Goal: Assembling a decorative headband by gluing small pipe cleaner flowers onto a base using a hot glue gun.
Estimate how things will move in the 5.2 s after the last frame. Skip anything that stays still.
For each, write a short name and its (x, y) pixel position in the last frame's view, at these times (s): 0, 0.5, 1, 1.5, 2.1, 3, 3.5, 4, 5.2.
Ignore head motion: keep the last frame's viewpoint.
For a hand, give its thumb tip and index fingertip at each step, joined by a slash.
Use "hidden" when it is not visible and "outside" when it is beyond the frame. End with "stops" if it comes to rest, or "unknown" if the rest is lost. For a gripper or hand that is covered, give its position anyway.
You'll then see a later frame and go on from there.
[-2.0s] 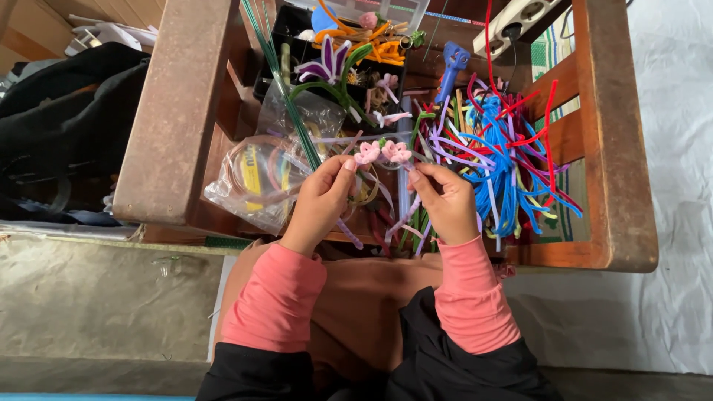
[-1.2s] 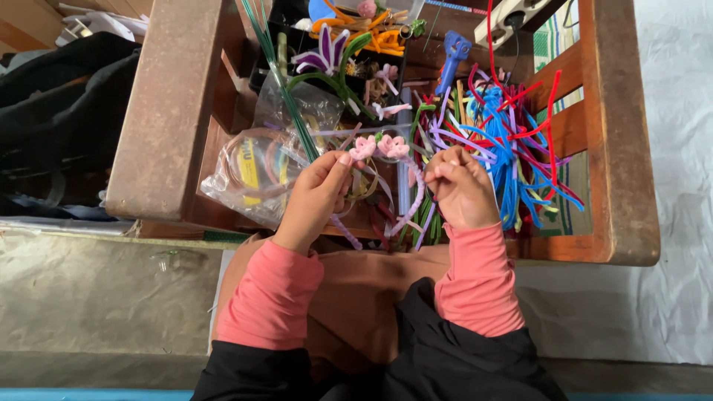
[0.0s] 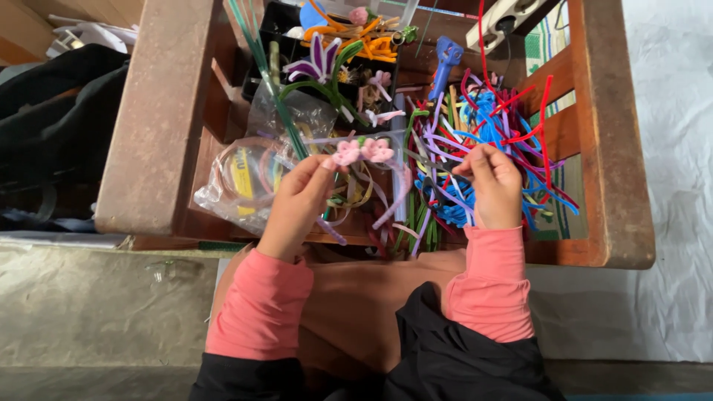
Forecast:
purple headband with pink flowers: (361, 178) (351, 149) (340, 116) (327, 107) (323, 103) (334, 89) (361, 92) (381, 103) (385, 102)
small pink pipe cleaner flower: (380, 80) (380, 80) (380, 80) (380, 80) (380, 80) (417, 45) (380, 113) (378, 123) (386, 126)
left hand: (326, 161)/(343, 167) (315, 131)/(330, 141) (306, 98)/(320, 107) (289, 90)/(306, 99) (286, 90)/(302, 99) (306, 81)/(322, 89) (360, 114)/(358, 101) (378, 125)/(373, 113) (390, 126)/(379, 113)
right hand: (476, 150)/(469, 158) (459, 115)/(461, 109) (399, 139)/(397, 132) (407, 124)/(408, 119) (408, 102)/(408, 98) (422, 56)/(425, 48) (393, 118)/(389, 117) (387, 127)/(389, 122) (385, 128)/(384, 127)

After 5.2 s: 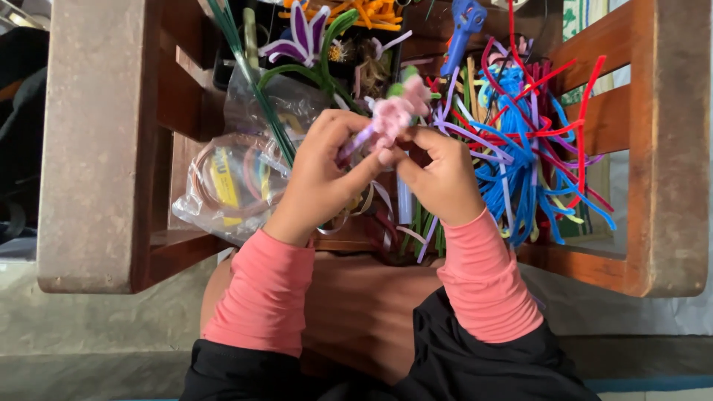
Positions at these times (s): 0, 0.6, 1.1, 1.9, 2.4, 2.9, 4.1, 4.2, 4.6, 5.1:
purple headband with pink flowers: (384, 120) (358, 103) (302, 73) (323, 91) (303, 86) (325, 85) (357, 85) (358, 84) (372, 97) (380, 102)
small pink pipe cleaner flower: (387, 146) (355, 125) (304, 94) (328, 114) (310, 108) (337, 108) (372, 114) (373, 112) (379, 124) (384, 130)
black-handled scissors: hidden hidden (442, 159) (437, 167) (469, 181) (394, 164) (393, 166) (393, 166) (398, 177) (401, 179)
left hand: (390, 151)/(376, 133) (353, 122)/(337, 116) (313, 96)/(295, 95) (332, 116)/(319, 112) (310, 109)/(303, 104) (329, 110)/(328, 110) (371, 121)/(368, 121) (372, 121)/(369, 121) (382, 130)/(377, 128) (389, 134)/(384, 132)
right hand: (385, 146)/(383, 146) (419, 138)/(412, 142) (467, 155)/(463, 147) (438, 191)/(457, 154) (475, 213)/(482, 181) (382, 190)/(397, 160) (368, 185)/(382, 169) (366, 184)/(377, 172) (365, 179)/(377, 179) (371, 185)/(383, 183)

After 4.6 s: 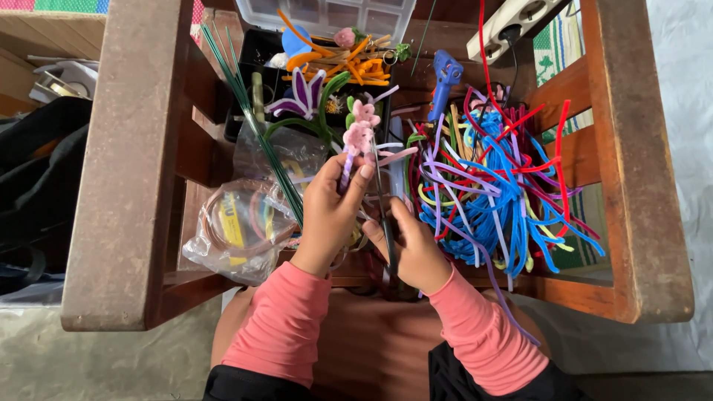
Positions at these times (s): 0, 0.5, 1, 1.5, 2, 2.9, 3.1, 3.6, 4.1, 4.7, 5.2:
purple headband with pink flowers: (359, 140) (366, 144) (333, 134) (317, 126) (298, 126) (293, 127) (299, 128) (309, 135) (355, 166) (353, 173) (365, 210)
small pink pipe cleaner flower: (365, 163) (371, 168) (341, 155) (320, 154) (309, 158) (304, 153) (309, 152) (312, 160) (350, 191) (430, 187) (418, 201)
black-handled scissors: (384, 209) (388, 211) (421, 213) (445, 197) (432, 194) stops
short green pipe cleaner: hidden hidden hidden hidden hidden hidden hidden hidden (389, 172) (425, 168) (411, 177)
left hand: (369, 168)/(365, 166) (376, 172)/(372, 170) (341, 157)/(337, 154) (314, 158)/(318, 146) (311, 157)/(309, 143) (305, 153)/(303, 142) (307, 154)/(308, 143) (308, 167)/(312, 151) (347, 191)/(350, 181) (323, 178)/(338, 193) (339, 203)/(341, 219)
right hand: (355, 212)/(367, 212) (362, 218)/(373, 216) (395, 230)/(409, 209) (448, 219)/(463, 188) (434, 203)/(429, 201) (416, 227)/(425, 237) (371, 221)/(365, 216) (353, 209)/(378, 222) (388, 192)/(378, 184) (436, 188)/(423, 192) (416, 194)/(412, 204)

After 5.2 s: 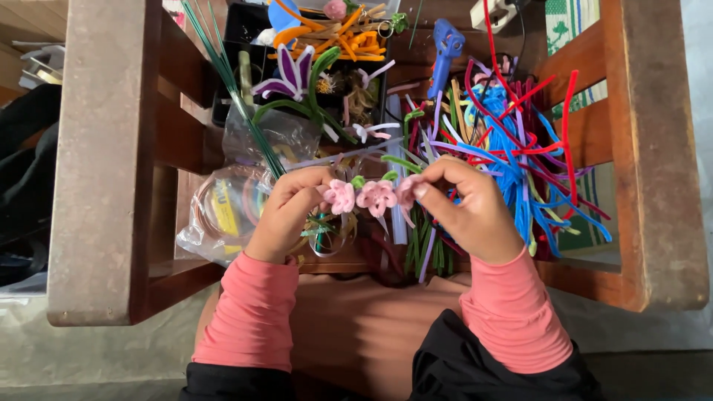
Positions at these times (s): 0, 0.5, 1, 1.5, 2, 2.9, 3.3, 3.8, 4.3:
purple headband with pink flowers: (359, 198) (359, 198) (325, 154) (326, 145) (308, 151) (302, 159) stops
small pink pipe cleaner flower: (410, 190) (414, 193) (431, 163) (423, 171) (416, 175) (404, 206) (380, 222) stops
short green pipe cleaner: (403, 164) (409, 165) (443, 142) (433, 150) (426, 153) (388, 186) (368, 158) (396, 177) (408, 169)
left hand: (329, 193)/(331, 209) (328, 192)/(332, 208) (298, 167)/(304, 184) (303, 149)/(316, 158) (285, 135)/(275, 123) (367, 186)/(370, 177) (348, 171)/(347, 165) (378, 197)/(377, 182) (385, 196)/(390, 186)
right hand: (408, 183)/(405, 192) (416, 186)/(413, 193) (441, 162)/(448, 159) (431, 165)/(428, 166) (426, 169)/(428, 170) (401, 193)/(394, 201) (387, 213)/(392, 215) (404, 171)/(396, 159) (414, 166)/(407, 146)

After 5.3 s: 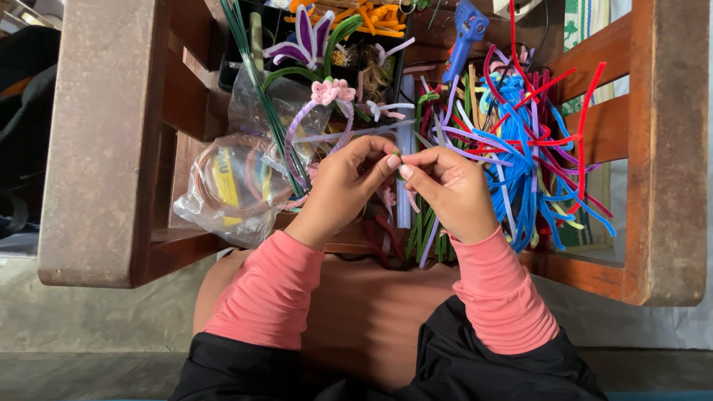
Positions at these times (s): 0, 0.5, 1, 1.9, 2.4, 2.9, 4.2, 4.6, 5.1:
purple headband with pink flowers: (320, 125) (320, 125) (320, 125) (320, 125) (320, 125) (322, 124) (383, 172) (386, 170) (405, 182)
short green pipe cleaner: (400, 164) (408, 173) (402, 170) (412, 159) (411, 146) (413, 136) (449, 122) (449, 117) (471, 113)
left hand: (399, 158)/(397, 154) (406, 160)/(403, 156) (400, 157)/(396, 156) (400, 158)/(396, 157) (405, 162)/(398, 162) (319, 103)/(303, 90) (366, 162)/(369, 169) (368, 161)/(372, 163) (369, 169)/(389, 154)
right hand: (402, 169)/(403, 159) (414, 160)/(394, 182) (413, 165)/(405, 183) (410, 162)/(414, 156) (416, 149)/(405, 147) (415, 144)/(407, 143) (452, 130)/(440, 125) (448, 126)/(433, 125) (470, 122)/(457, 117)

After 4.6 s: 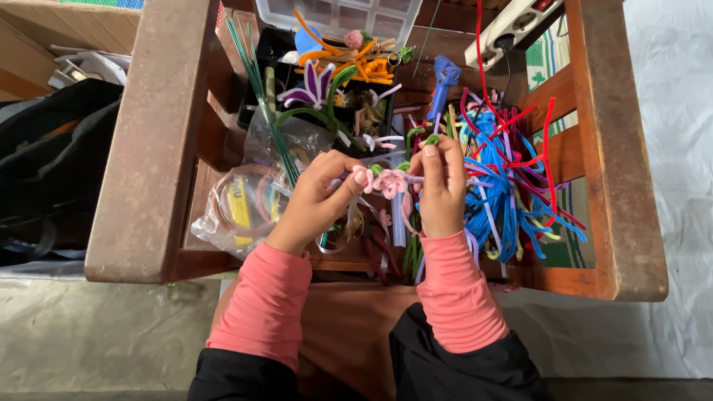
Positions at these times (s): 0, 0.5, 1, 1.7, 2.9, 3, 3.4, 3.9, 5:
purple headband with pink flowers: (381, 184) (397, 192) (399, 190) (399, 192) (403, 176) (400, 172) (340, 150) (337, 131) (330, 129)
short green pipe cleaner: (431, 140) (448, 137) (450, 137) (444, 140) (442, 140) (440, 140) (452, 135) (422, 140) (395, 170)
left hand: (365, 173)/(369, 176) (366, 178)/(383, 167) (385, 192)/(388, 184) (401, 192)/(397, 187) (369, 171)/(373, 164) (364, 166)/(366, 160) (314, 133)/(313, 131) (314, 136)/(314, 113) (390, 163)/(390, 159)
right hand: (430, 147)/(419, 148) (448, 143)/(438, 141) (449, 144)/(441, 141) (442, 148)/(434, 145) (443, 146)/(436, 144) (439, 147)/(431, 146) (450, 141)/(442, 139) (423, 151)/(417, 144) (401, 174)/(400, 169)

